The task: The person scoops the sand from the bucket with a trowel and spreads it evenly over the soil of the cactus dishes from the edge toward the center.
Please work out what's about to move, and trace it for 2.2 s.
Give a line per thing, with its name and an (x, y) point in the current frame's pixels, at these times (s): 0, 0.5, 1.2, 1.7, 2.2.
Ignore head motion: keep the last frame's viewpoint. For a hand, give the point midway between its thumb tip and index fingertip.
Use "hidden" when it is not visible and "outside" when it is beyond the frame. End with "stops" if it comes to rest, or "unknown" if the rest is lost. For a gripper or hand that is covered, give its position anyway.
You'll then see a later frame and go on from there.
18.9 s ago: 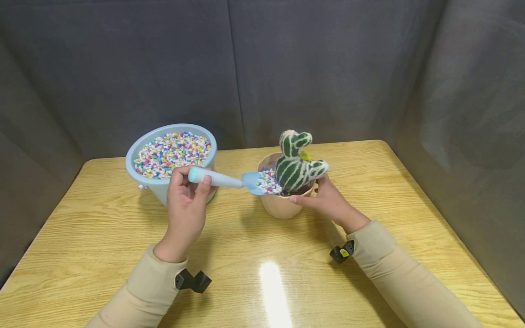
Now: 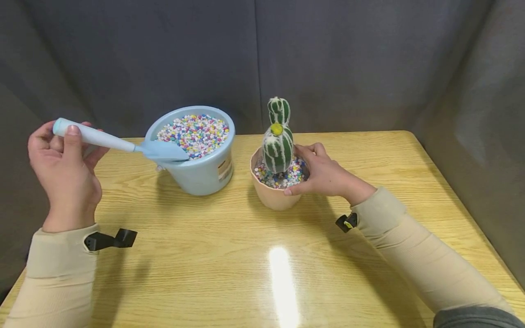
light blue trowel: (123, 144) (110, 140) (118, 136) (134, 143) (163, 147)
left hand: (84, 125) (72, 122) (95, 118) (115, 131) (144, 145)

